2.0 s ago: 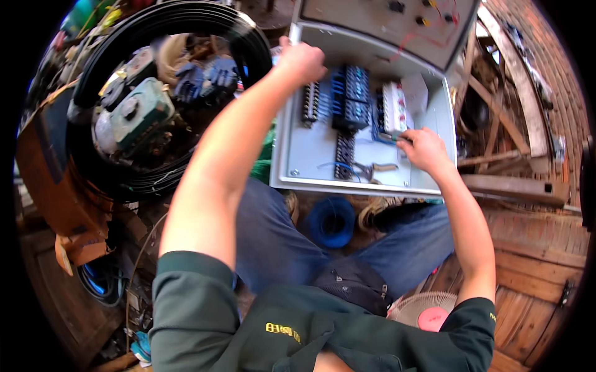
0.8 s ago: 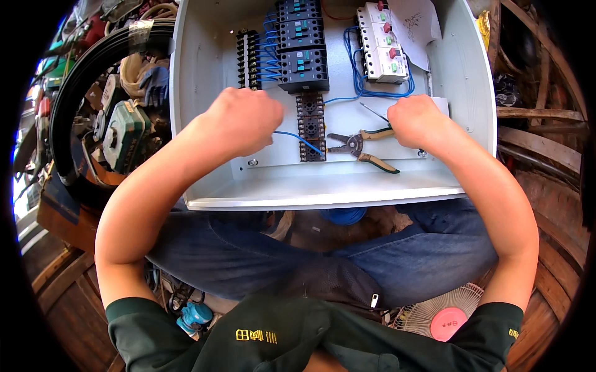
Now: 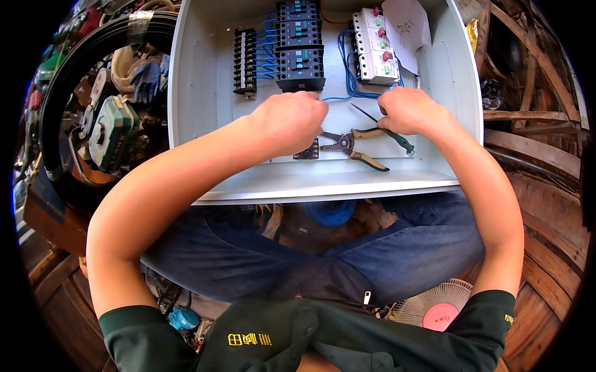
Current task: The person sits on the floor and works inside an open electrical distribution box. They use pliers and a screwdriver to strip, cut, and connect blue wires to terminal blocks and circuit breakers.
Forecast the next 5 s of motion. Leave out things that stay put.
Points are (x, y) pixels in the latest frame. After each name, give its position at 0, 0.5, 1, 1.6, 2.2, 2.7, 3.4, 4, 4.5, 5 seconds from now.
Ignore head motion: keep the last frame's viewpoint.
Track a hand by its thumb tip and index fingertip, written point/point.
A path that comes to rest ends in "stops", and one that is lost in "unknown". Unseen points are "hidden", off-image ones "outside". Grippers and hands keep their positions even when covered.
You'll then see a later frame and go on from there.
short blue wire piece: (257, 130) (238, 127) stops
bent blue wire: (345, 98) (340, 98) (340, 99) (347, 87) (348, 86) (346, 91) (339, 101) (329, 99) (346, 96) (345, 73)
left hand: (312, 129)/(308, 119) (287, 123)/(284, 111) (312, 114)/(317, 106) (343, 110)/(335, 106) (351, 99)/(336, 102) (338, 109)/(327, 108) (312, 109)/(314, 105) (310, 109)/(313, 107) (328, 114)/(323, 100) (341, 104)/(335, 89)
right hand: (387, 125)/(395, 118) (355, 109)/(356, 106) (360, 104)/(354, 103) (340, 29)/(338, 29) (338, 32)/(332, 28) (343, 29)/(337, 28) (356, 103)/(354, 102) (345, 109)/(344, 104) (364, 41)/(360, 41) (348, 34)/(342, 33)

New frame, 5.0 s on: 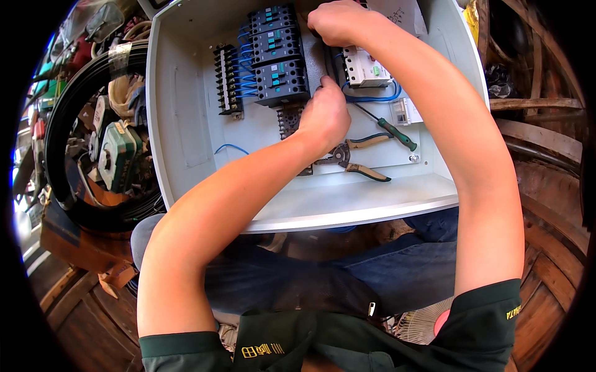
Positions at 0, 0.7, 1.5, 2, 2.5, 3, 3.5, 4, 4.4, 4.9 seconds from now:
green-handled screwdriver: (386, 126) (386, 126) (386, 126) (386, 126) (386, 126) (386, 126) (386, 126) (397, 135) (365, 121) hidden
bent blue wire: (335, 78) (337, 78) (337, 82) hidden hidden hidden (330, 59) (336, 108) (336, 108) (308, 115)
left hand: (337, 111)/(329, 95) (339, 107)/(332, 96) (344, 101)/(331, 105) (342, 103)/(330, 83) (348, 102)/(339, 80) (354, 100)/(343, 76) (347, 98)/(336, 76) (224, 113)/(229, 74) (213, 132)/(212, 99) (254, 156)/(248, 133)
right hand: (333, 34)/(329, 33) (328, 37)/(323, 35) (332, 34)/(322, 32) (338, 39)/(334, 36) (340, 41)/(335, 37) (338, 36)/(332, 25) (352, 18)/(357, 15) (386, 131)/(391, 117) (394, 127)/(392, 127) (338, 125)/(333, 119)

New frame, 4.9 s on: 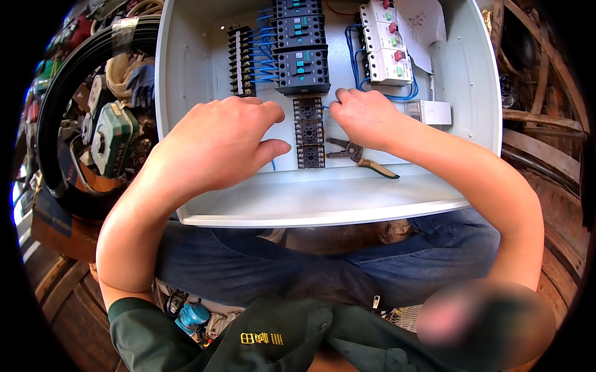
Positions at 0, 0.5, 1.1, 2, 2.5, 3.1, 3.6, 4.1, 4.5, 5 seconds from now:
wire stripper pliers with tan handles: (359, 154) (359, 154) (359, 154) (359, 154) (363, 151) (478, 70) (353, 10) (350, 18) (350, 22) (352, 25)
bent blue wire: (327, 108) (324, 108) hidden hidden (357, 98) (349, 32) hidden hidden hidden hidden
left hand: (273, 147)/(266, 122) (274, 152)/(271, 122) (273, 156)/(275, 123) (381, 75)/(371, 69) (358, 43)/(349, 42) (370, 52)/(356, 42) (374, 52)/(357, 37) (371, 47)/(353, 32) (371, 45)/(355, 32) (375, 44)/(364, 36)
right hand: (351, 121)/(346, 114) (344, 120)/(340, 112) (340, 120)/(338, 113) (387, 8)/(389, 9) (383, 147)/(379, 140) (508, 93)/(472, 80) (385, 4)/outside (382, 7)/(357, 1) (373, 6)/(358, 3) (368, 12)/(367, 8)

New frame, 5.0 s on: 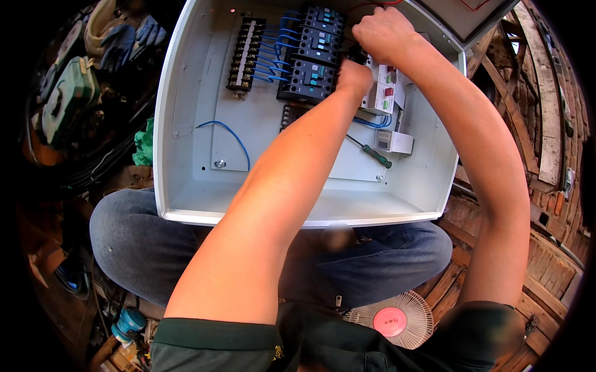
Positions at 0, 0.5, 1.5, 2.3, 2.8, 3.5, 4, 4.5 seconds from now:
wire stripper pliers with tan handles: (359, 53) (363, 48) (431, 134) (367, 128) (390, 138) (392, 136) (389, 133) (386, 130)
bent blue wire: hidden hidden (345, 119) (334, 117) (340, 110) (334, 112) stops
left hand: (363, 73)/(352, 62) (357, 71)/(354, 66) (353, 103)/(350, 99) (314, 154)/(326, 131) (315, 123)/(318, 117) (314, 117)/(317, 113) (312, 114)/(311, 109) (308, 114)/(312, 109)
right hand: (374, 46)/(373, 42) (385, 47)/(380, 40) (434, 147)/(433, 121) (369, 137)/(384, 145) (368, 132)/(377, 133) (365, 133)/(368, 130) (357, 128)/(358, 122) (364, 129)/(366, 125)

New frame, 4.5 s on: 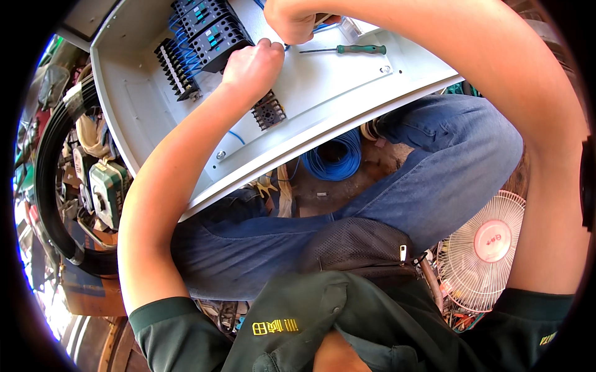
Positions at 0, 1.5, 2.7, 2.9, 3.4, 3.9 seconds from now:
wire stripper pliers with tan handles: (321, 19) (340, 90) stops
bent blue wire: (286, 46) (285, 33) (262, 17) (284, 42) stops
long blue wire from coil: (332, 155) (332, 155) (332, 155) (332, 155) (332, 155) (330, 177)
left hand: (266, 64)/(267, 57) (282, 67)/(286, 50) (273, 40)/(253, 10) (299, 65)/(291, 27) (259, 187)/(255, 175) (357, 267)/(360, 247)
right hand: (304, 35)/(313, 31) (359, 102)/(350, 81) (361, 31)/(350, 14) (398, 31)/(382, 10) (408, 46)/(391, 18) (416, 128)/(401, 117)

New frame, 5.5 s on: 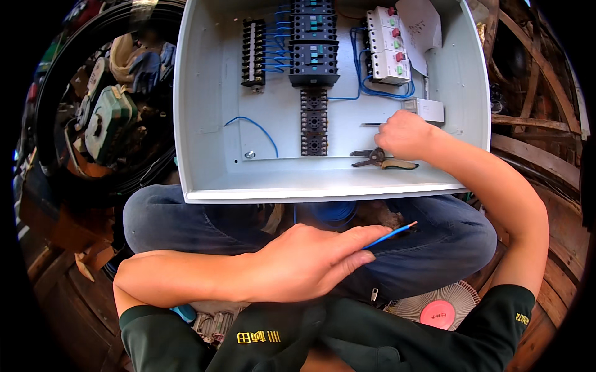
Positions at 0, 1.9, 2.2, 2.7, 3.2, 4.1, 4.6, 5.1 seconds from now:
green-handled screwdriver: (374, 125) (374, 125) (374, 125) (389, 114) (394, 121) (370, 21) (376, 21) (376, 18)
wire stripper pliers with tan handles: (383, 157) (364, 148) stops
long blue wire from coil: (382, 239) (380, 206) (392, 214) (368, 122) (369, 137) (404, 146) (410, 142) (408, 142)
left hand: (356, 257)/(376, 233) (371, 207)/(364, 216) (380, 225)/(375, 224) (408, 20)/(403, 18) (355, 33)/(358, 30) (358, 37)/(361, 36) (360, 38)/(362, 38) (363, 39)/(365, 36)
right hand: (396, 147)/(395, 143) (389, 205)/(378, 185) (403, 216)/(406, 205) (400, 141)/(400, 133) (418, 148)/(418, 149) (385, 18)/(393, 13) (378, 22)/(390, 20) (376, 29)/(390, 20)

